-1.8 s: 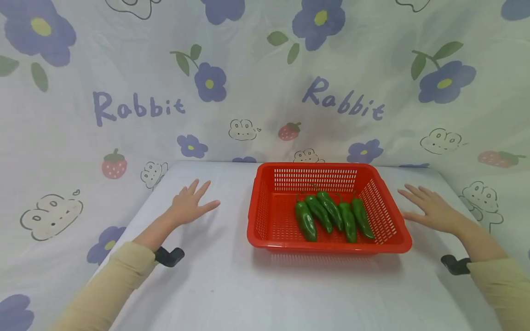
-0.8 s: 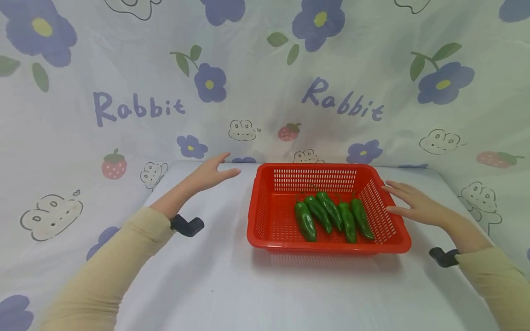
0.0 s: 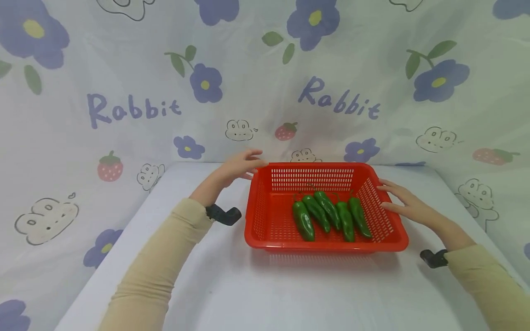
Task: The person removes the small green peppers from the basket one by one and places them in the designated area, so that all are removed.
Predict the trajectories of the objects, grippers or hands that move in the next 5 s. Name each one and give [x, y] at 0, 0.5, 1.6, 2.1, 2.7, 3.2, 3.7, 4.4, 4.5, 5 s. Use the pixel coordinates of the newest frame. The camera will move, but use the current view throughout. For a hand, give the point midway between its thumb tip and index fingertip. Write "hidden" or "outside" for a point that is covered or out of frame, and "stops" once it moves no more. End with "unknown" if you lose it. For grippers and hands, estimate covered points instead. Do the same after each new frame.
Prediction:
small green pepper: [303, 221] [303, 221] [303, 221] [303, 221] [303, 222] [303, 224] [299, 223] [303, 207] [303, 205] [301, 196]
left hand: [255, 158] [274, 168] [294, 196] [293, 204] [298, 207] [298, 215] [296, 211] [298, 193] [298, 190] [296, 181]

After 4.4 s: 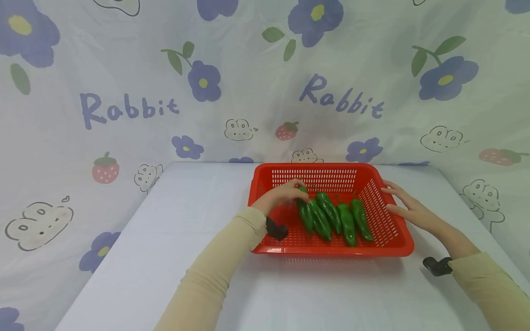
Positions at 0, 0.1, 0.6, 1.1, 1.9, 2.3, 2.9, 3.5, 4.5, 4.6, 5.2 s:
small green pepper: [305, 210] [305, 207] [303, 198] [295, 190] [271, 179] [256, 175] [233, 178] [217, 194] [200, 198] [198, 199] [181, 203]
left hand: [300, 195] [300, 192] [297, 182] [290, 173] [265, 162] [248, 158] [222, 164] [212, 178] [190, 184] [187, 184] [172, 187]

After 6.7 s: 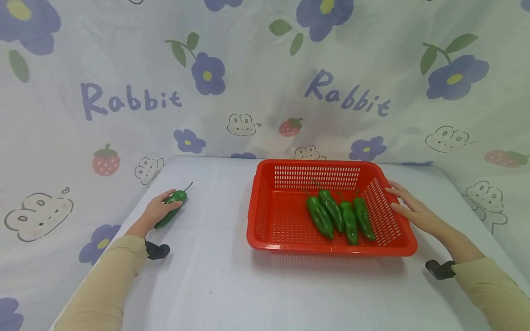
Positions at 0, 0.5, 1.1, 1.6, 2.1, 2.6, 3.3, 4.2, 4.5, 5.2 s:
left hand: [167, 196] [165, 195] [169, 187] [176, 173] [189, 160] [210, 153] [242, 148] [281, 155] [290, 161] [300, 180]

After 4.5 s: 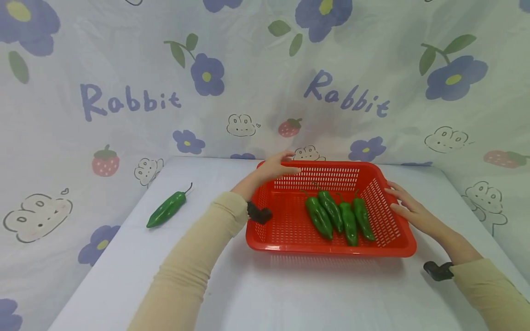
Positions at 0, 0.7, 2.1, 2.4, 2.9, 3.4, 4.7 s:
small green pepper: [319, 218] [319, 218] [317, 218] [315, 218] [313, 219] [310, 220] [302, 191]
left hand: [290, 162] [299, 180] [309, 205] [311, 207] [309, 208] [310, 207] [301, 178]

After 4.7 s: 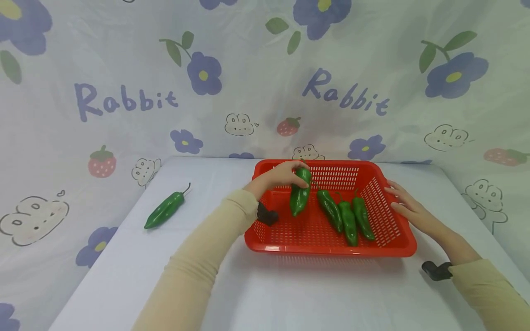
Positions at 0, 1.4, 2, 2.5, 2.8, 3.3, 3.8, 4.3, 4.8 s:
small green pepper: [301, 191] [247, 182] [227, 187] [210, 195] [200, 203] [191, 212] [185, 220] stops
left hand: [300, 178] [245, 167] [225, 172] [208, 179] [199, 187] [189, 197] [184, 204] stops

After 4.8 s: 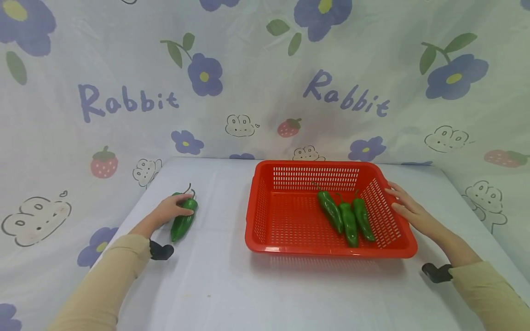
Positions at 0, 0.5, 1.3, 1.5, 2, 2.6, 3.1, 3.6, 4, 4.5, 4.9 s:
left hand: [183, 204] [181, 201] [184, 179] [187, 171] [215, 155] [253, 158] [269, 166] [292, 175] [301, 180] [312, 190] [317, 196]

